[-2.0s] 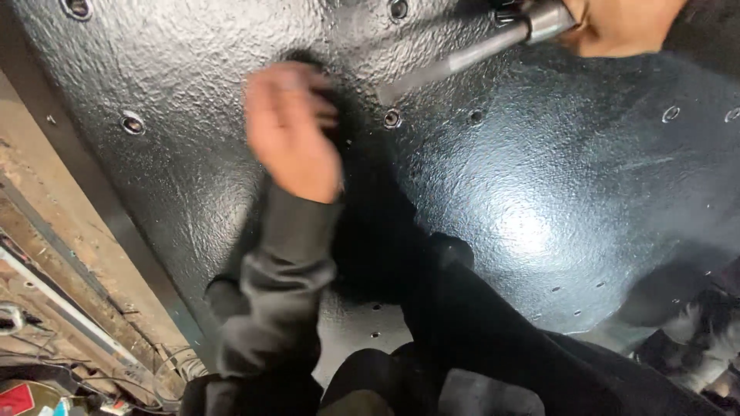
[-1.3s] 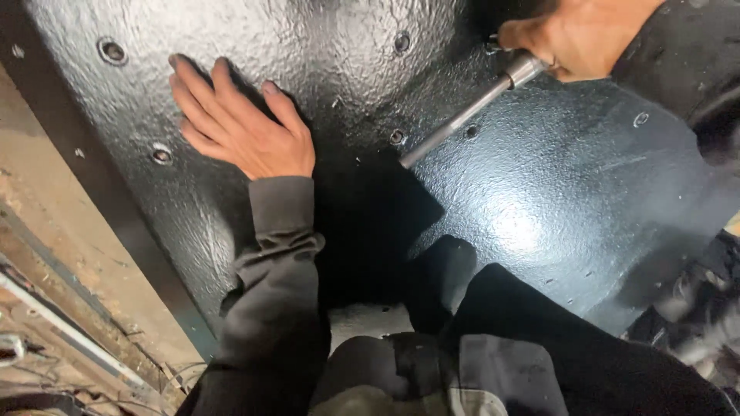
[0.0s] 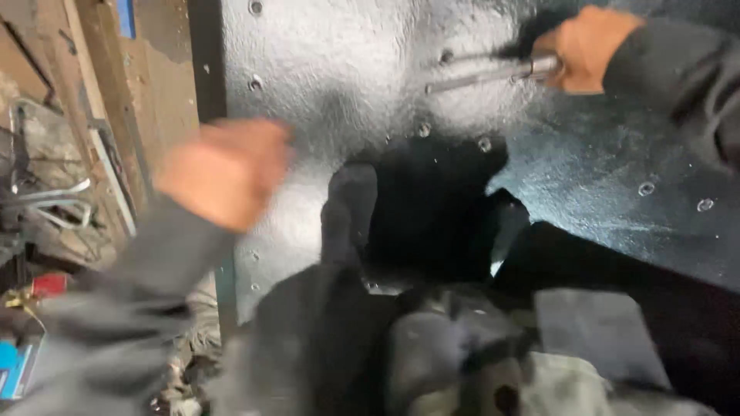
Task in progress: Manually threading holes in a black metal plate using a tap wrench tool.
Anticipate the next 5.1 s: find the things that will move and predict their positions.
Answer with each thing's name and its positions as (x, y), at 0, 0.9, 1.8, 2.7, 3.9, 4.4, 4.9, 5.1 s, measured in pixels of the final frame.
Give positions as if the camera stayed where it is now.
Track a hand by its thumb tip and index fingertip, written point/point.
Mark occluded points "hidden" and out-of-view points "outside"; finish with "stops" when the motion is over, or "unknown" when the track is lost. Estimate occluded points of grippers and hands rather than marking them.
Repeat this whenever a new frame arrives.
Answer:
steel tap wrench with tap: (564, 64) (534, 113) (537, 89) (529, 104) (528, 103) (525, 116) (552, 124) (562, 126)
left hand: (270, 152)/(275, 137) (451, 174)/(456, 158) (482, 163)/(485, 165) (490, 166)/(477, 183) (290, 12)/(286, 7) (286, 4)/outside (293, 2)/(287, 5) outside/(288, 4)
right hand: (549, 81)/(535, 66) (523, 109)/(504, 95) (510, 88)/(526, 92) (518, 101)/(509, 92) (522, 117)/(504, 111) (500, 99)/(505, 108) unknown

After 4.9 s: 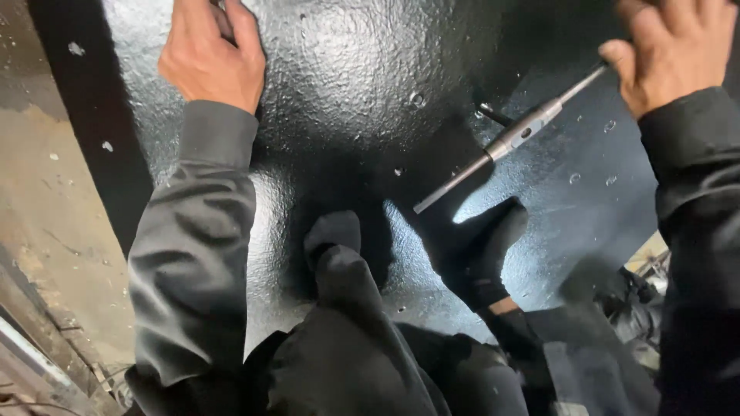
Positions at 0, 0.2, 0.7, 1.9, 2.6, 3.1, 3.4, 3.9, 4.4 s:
steel tap wrench with tap: (528, 134) (533, 133) (527, 110) (528, 119) (517, 124) (521, 127) (524, 130) (537, 128) (518, 124)
left hand: (229, 3)/(221, 9) outside/(223, 7) outside outside outside outside outside outside outside

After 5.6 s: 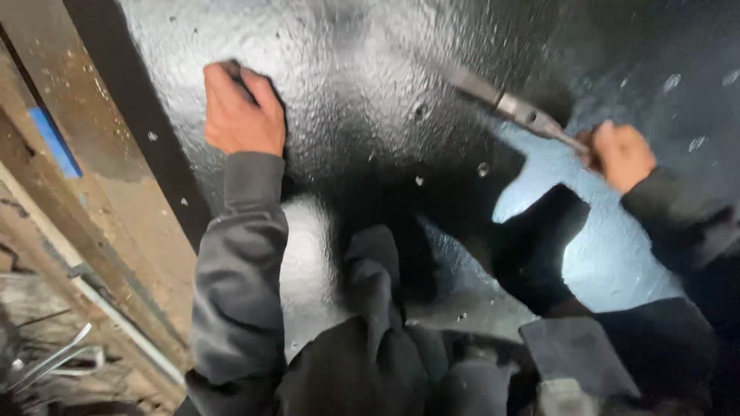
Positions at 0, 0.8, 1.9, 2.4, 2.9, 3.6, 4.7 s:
steel tap wrench with tap: (527, 116) (534, 111) (533, 111) (544, 133) (540, 124) (510, 90) (565, 174)
left hand: (245, 62)/(235, 67) (254, 53)/(244, 54) (260, 57)/(249, 58) (268, 63)/(258, 68) (265, 66)/(253, 70) (310, 96)/(299, 78) (412, 162)/(416, 139)
right hand: (577, 147)/(583, 160) (617, 159)/(619, 145) (633, 179)/(624, 156) (509, 170)/(524, 125) (499, 165)/(528, 121) (516, 98)/(491, 57) (541, 181)/(542, 187)

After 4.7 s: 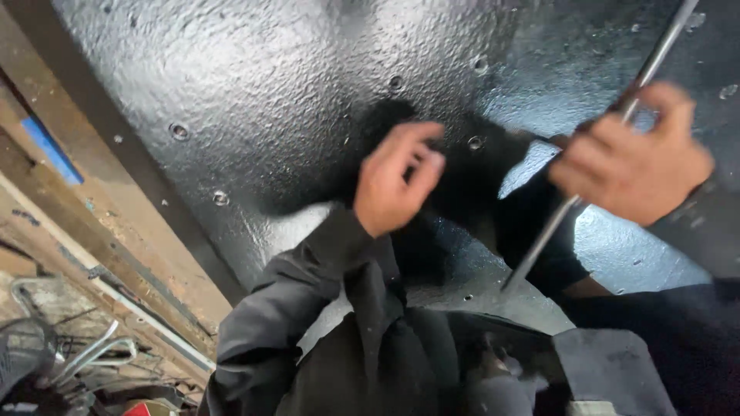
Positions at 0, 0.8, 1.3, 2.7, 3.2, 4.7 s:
steel tap wrench with tap: (604, 150) (568, 190) (529, 173) (498, 80) (501, 103) (511, 126)
left hand: (433, 155)/(435, 130) (496, 197)/(488, 156) (454, 210)/(462, 206) (202, 133)/(175, 128) (212, 138)/(176, 136) (419, 136)/(405, 161)
right hand: (576, 161)/(577, 166) (553, 205)/(536, 190) (507, 197)/(497, 177) (477, 92)/(470, 88) (483, 113)/(466, 107) (592, 94)/(586, 77)

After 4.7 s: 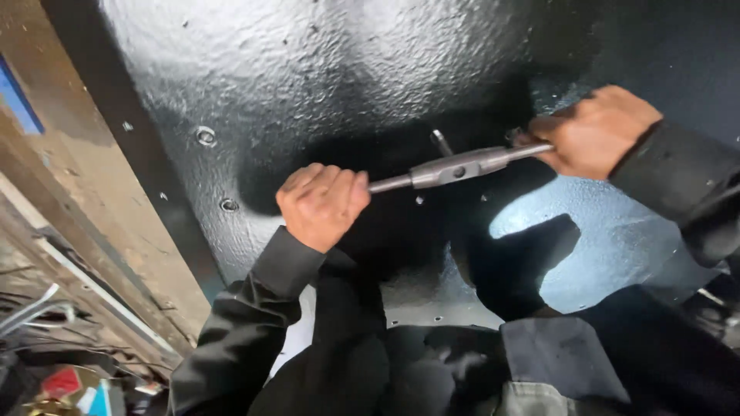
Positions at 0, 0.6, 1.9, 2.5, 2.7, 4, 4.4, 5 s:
steel tap wrench with tap: (459, 169) (461, 171) (458, 140) (458, 136) (454, 140) (498, 121) (499, 121) (512, 120)
left hand: (362, 170)/(345, 193) (371, 155)/(354, 173) (370, 123)/(340, 145) (273, 84)/(310, 122) (271, 53)/(303, 117) (174, 145)/(138, 140) (196, 146)/(163, 140) (574, 156)/(584, 141)
right hand: (540, 147)/(539, 128) (522, 165)/(519, 153) (467, 174)/(446, 141) (463, 168)/(446, 134) (454, 170)/(446, 144) (493, 111)/(458, 109) (470, 123)/(481, 112) (481, 129)/(471, 107)

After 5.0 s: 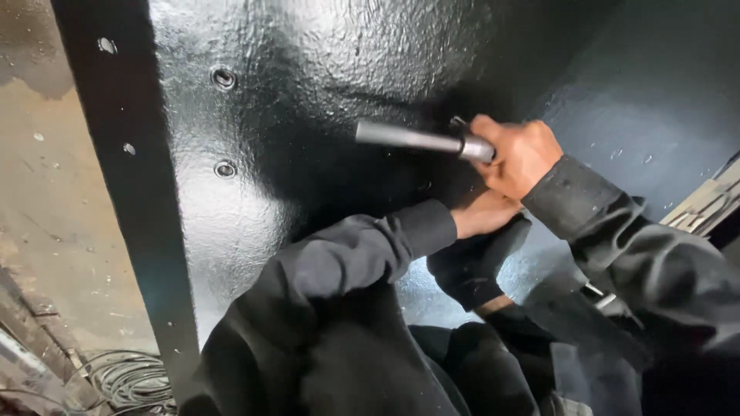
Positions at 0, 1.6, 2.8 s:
steel tap wrench with tap: (495, 154) (505, 126) (495, 97)
left hand: (531, 196)/(537, 185) (409, 204)/(404, 204) (471, 272)/(468, 244)
right hand: (480, 155)/(477, 133) (579, 70)/(598, 42) (569, 296)/(567, 281)

